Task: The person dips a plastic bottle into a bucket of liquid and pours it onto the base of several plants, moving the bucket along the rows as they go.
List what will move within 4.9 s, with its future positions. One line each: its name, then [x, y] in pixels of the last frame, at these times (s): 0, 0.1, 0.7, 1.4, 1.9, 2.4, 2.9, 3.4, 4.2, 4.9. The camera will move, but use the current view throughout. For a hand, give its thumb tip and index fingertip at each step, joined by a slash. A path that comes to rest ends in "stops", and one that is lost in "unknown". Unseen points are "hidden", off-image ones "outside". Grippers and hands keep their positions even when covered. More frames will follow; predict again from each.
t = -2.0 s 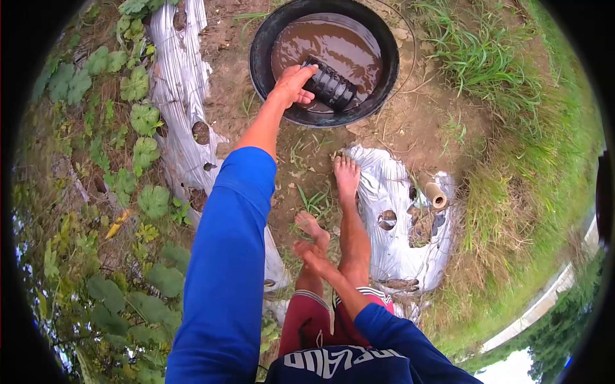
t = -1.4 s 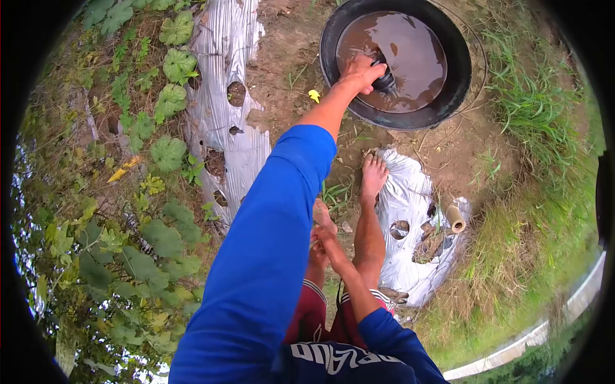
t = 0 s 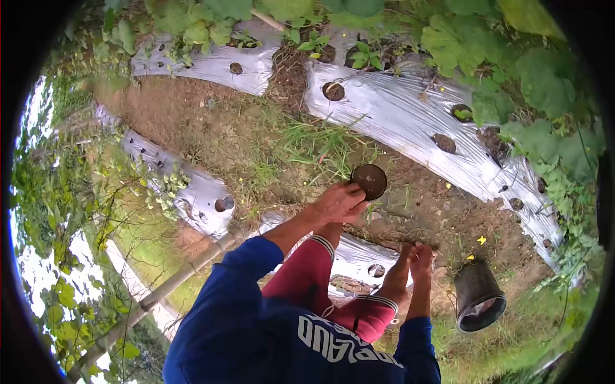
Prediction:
black cut-off plastic bottle: [367, 184] [328, 172] [206, 150] [179, 72] [208, 54] [189, 57] [162, 63] [161, 59] [147, 69] [152, 65]
left hand: [364, 205]/[358, 200] [325, 195]/[321, 192] [211, 162]/[206, 164] [179, 81]/[178, 80] [201, 58]/[204, 55] [177, 60]/[178, 60] [152, 65]/[152, 66] [156, 54]/[157, 57] [139, 70]/[139, 71] [146, 62]/[148, 62]
right hand: [426, 243]/[418, 245] [413, 221]/[406, 224] [295, 129]/[297, 135] [209, 69]/[209, 79] [214, 55]/[213, 62] [201, 58]/[201, 63] [173, 63]/[174, 66] [167, 57]/[169, 64] [155, 68]/[155, 73] [157, 64]/[158, 69]

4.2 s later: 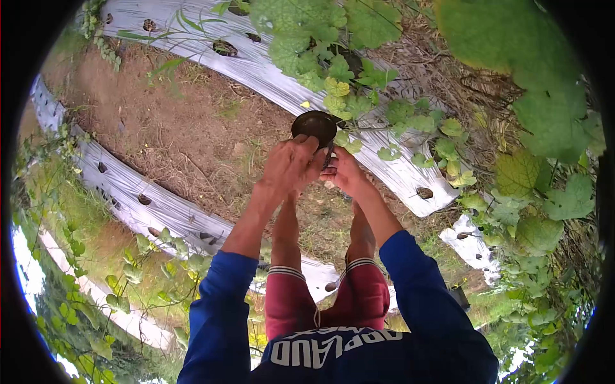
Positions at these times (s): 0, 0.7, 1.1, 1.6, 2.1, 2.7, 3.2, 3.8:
black cut-off plastic bottle: [315, 136] [292, 97] [248, 106] [223, 55] [218, 40] [139, 75] [102, 73] [96, 23]
left hand: [320, 153]/[312, 151] [295, 91]/[289, 88] [236, 119]/[231, 116] [219, 41]/[214, 47] [215, 25]/[211, 30] [136, 93]/[134, 90] [103, 77]/[105, 75] [106, 9]/[108, 6]
right hand: [335, 144]/[322, 149] [310, 105]/[297, 112] [273, 110]/[266, 117] [244, 60]/[235, 75] [235, 41]/[230, 58] [191, 75]/[195, 87] [156, 133]/[163, 138] [182, 135]/[186, 144]

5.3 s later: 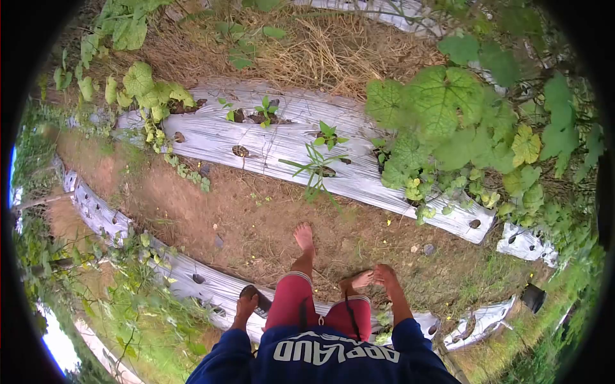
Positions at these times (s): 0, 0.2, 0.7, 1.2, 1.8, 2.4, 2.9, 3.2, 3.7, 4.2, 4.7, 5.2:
black cut-off plastic bottle: [257, 300] [273, 315] [361, 287] [469, 257] [525, 270] [536, 281] [558, 285] [554, 283] [556, 297] [551, 301] [556, 301] [550, 312]
left hand: [256, 293]/[253, 289] [271, 308]/[270, 311] [364, 282]/[354, 286] [476, 253]/[468, 253] [529, 267]/[525, 267] [540, 278]/[536, 278] [560, 284]/[558, 282] [557, 281]/[554, 281] [560, 295]/[557, 297] [555, 298]/[553, 302] [559, 300]/[556, 303] [552, 313]/[548, 316]
right hand: [379, 265]/[376, 267] [410, 290]/[405, 288] [435, 350]/[428, 351] [457, 353]/[453, 349] [482, 343]/[477, 342] [535, 325]/[533, 322] [536, 327]/[536, 325] [535, 318]/[532, 317] [537, 313]/[531, 312] [534, 315]/[528, 315] [538, 317]/[536, 315] [548, 306]/[546, 307]

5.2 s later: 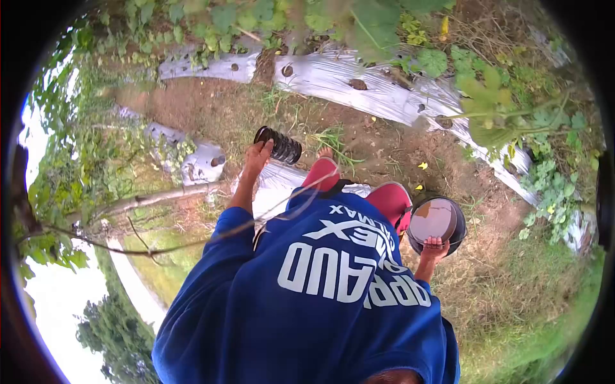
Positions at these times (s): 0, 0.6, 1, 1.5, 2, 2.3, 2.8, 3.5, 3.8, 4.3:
black cut-off plastic bottle: [279, 146] [276, 196] [245, 177] [211, 164] [181, 164] [165, 158] [152, 140] [138, 117] [136, 116] [129, 115]
black bucket with wire handle: [435, 226] [435, 208] [408, 178] [311, 112] [233, 95] [211, 92] [189, 91] [167, 86] [159, 84] [150, 86]
left hand: [270, 144]/[269, 155] [266, 191]/[271, 194] [240, 174]/[247, 181] [207, 163]/[214, 169] [179, 165]/[183, 170] [163, 159]/[167, 163] [150, 140]/[152, 143] [137, 117]/[138, 120] [135, 116]/[136, 119] [128, 116]/[129, 117]
right hand: [450, 241]/[440, 239] [452, 220]/[443, 230] [420, 187]/[423, 192] [299, 100]/[302, 111] [216, 78]/[218, 81] [194, 77]/[195, 80] [176, 82]/[176, 85] [158, 80]/[157, 82] [150, 78]/[150, 80] [142, 80]/[142, 81]

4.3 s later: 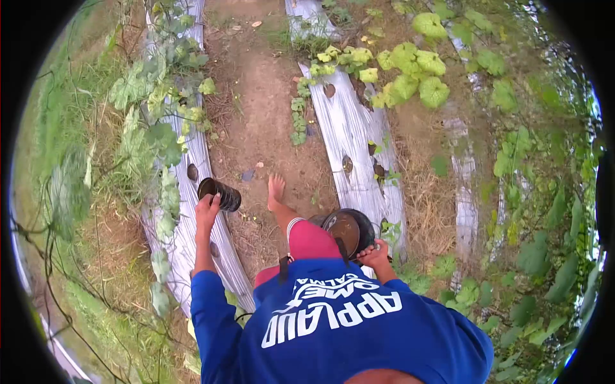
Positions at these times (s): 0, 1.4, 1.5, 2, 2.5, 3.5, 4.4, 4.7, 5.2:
black cut-off plastic bottle: [220, 195] outside outside outside outside outside outside outside [305, 34]
black bucket with wire handle: [345, 235] [287, 36] [284, 28] outside outside outside stops
left hand: [218, 195]/[215, 203] outside outside outside outside outside outside outside [300, 29]/[301, 28]
right hand: [376, 244]/[374, 254] [298, 9]/[299, 11] [296, 2]/[296, 3] outside outside outside [262, 7]/[256, 13] [265, 12]/[261, 17] [295, 52]/[292, 55]

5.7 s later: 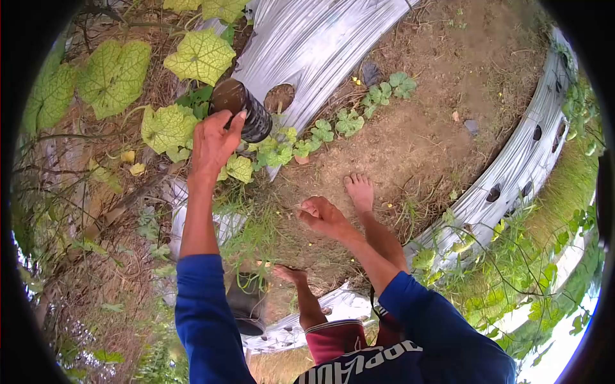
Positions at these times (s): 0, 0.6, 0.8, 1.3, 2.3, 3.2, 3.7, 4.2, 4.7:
black cut-off plastic bottle: [242, 110] [242, 100] [257, 117] [247, 122] [217, 270] [185, 274] [184, 274] [188, 326] [242, 323]
left hand: [243, 115]/[229, 128] [243, 104]/[228, 119] [254, 118]/[240, 135] [231, 103]/[230, 115] [220, 273]/[219, 274] [185, 277]/[188, 281] [175, 270]/[175, 266] [191, 333]/[197, 336] [238, 322]/[244, 324]
right hand: [302, 215]/[305, 205] [306, 208]/[308, 201] [306, 207]/[309, 200] [302, 210]/[306, 204] [269, 258]/[275, 252] [265, 267]/[271, 260] [265, 267]/[273, 264] [286, 283]/[294, 276] [229, 327]/[222, 321]

